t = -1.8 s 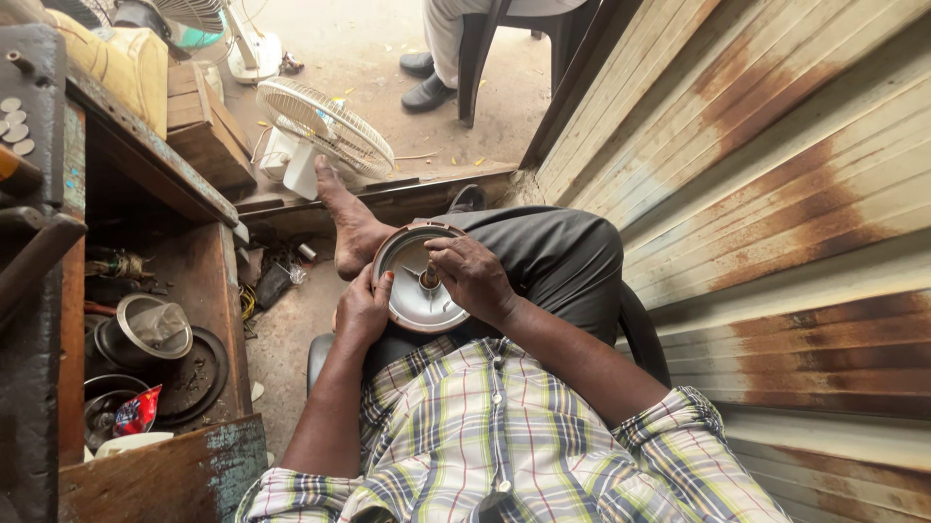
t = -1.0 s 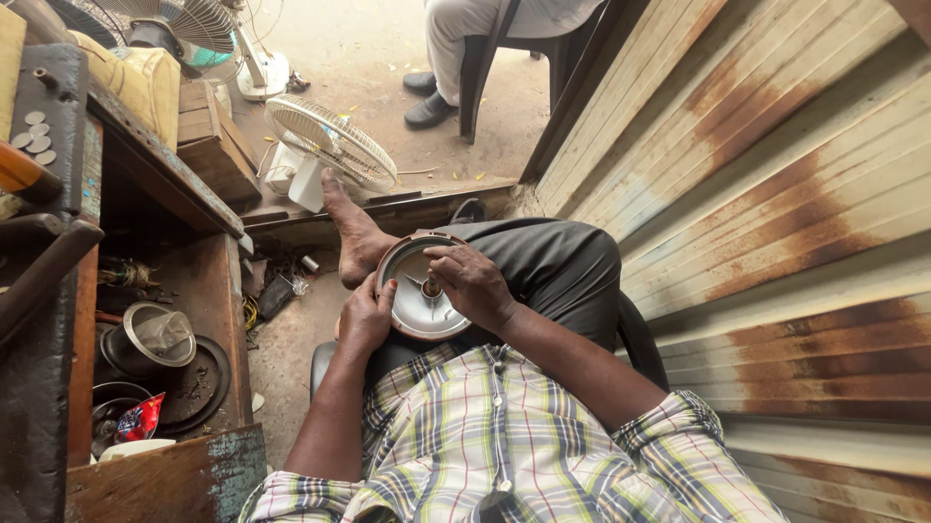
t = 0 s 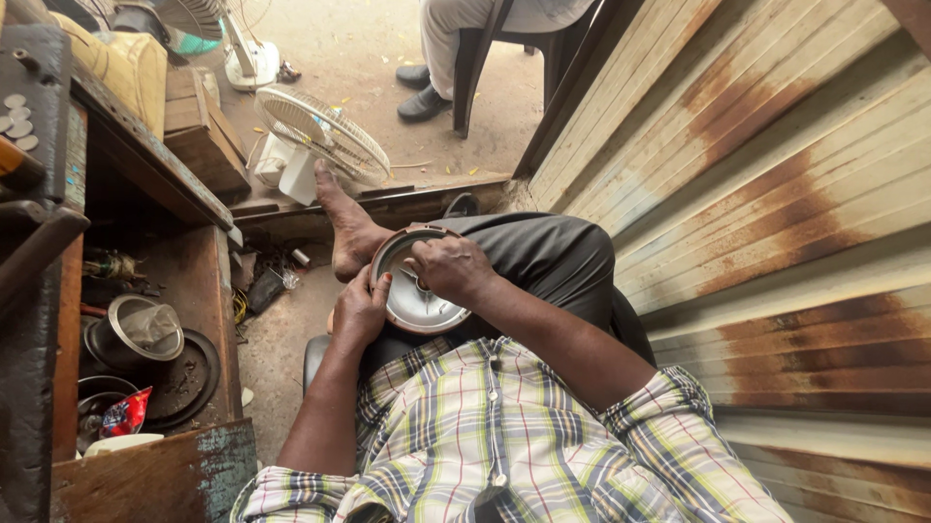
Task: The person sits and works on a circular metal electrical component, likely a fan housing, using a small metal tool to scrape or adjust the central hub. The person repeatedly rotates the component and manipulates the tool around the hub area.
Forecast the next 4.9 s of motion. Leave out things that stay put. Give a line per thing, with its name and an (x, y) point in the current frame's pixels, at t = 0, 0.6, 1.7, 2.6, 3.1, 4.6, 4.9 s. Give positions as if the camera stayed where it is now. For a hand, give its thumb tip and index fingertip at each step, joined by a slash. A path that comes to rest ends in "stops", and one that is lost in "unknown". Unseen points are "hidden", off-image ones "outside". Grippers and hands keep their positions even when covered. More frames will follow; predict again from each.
right hand: (408, 264)/(425, 260) (408, 271)/(422, 257) (411, 276)/(396, 259) (418, 281)/(405, 248) (419, 276)/(406, 250) (408, 280)/(397, 263) (410, 280)/(399, 265)

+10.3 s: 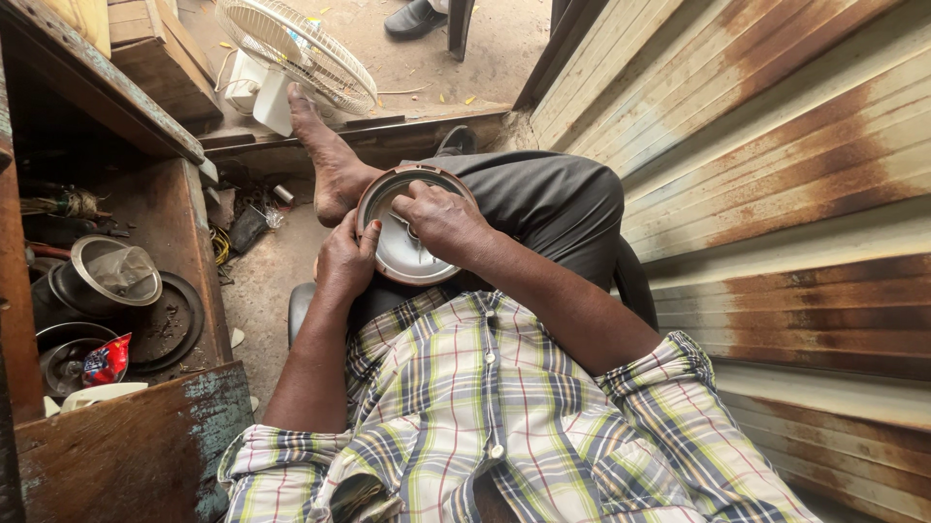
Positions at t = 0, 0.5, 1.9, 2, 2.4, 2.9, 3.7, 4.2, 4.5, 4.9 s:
small tubular metal tool: hidden hidden hidden (411, 228) (414, 226) (414, 221) (412, 216) stops
left hand: (377, 221)/(365, 208) (377, 221)/(364, 209) (376, 222)/(364, 208) (375, 223)/(363, 208) (406, 244)/(395, 211) (410, 246)/(393, 215) (421, 220)/(420, 201) (428, 217)/(422, 193) (427, 209)/(417, 192) (424, 212)/(415, 180)
right hand: (411, 222)/(391, 206) (411, 224)/(391, 206) (400, 226)/(412, 212) (404, 228)/(410, 207) (412, 220)/(405, 210) (408, 222)/(398, 193) (415, 219)/(424, 184) (442, 233)/(458, 199) (443, 240)/(457, 210) (440, 280)/(448, 232)

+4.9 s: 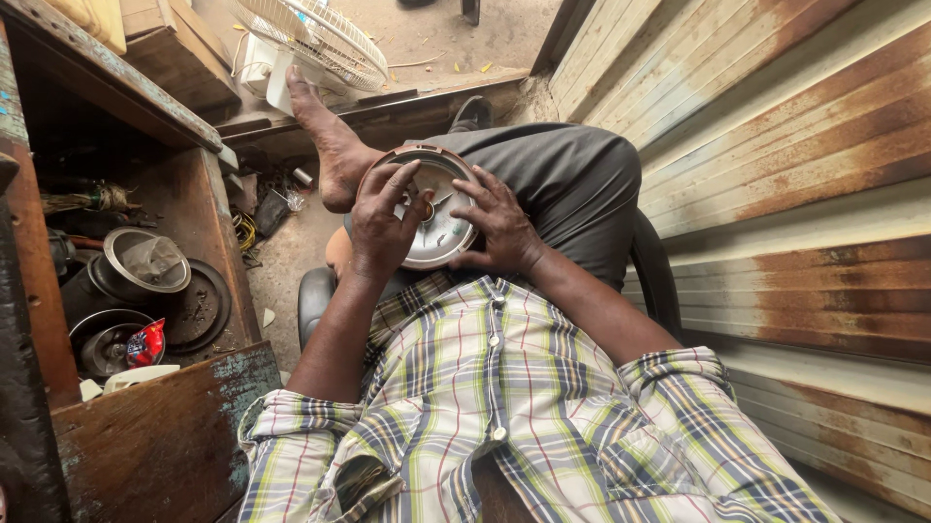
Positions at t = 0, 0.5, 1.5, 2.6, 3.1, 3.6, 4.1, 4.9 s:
left hand: (428, 196)/(416, 163) (421, 189)/(416, 161) (418, 185)/(417, 165) (421, 185)/(424, 169) (414, 186)/(416, 168) stops

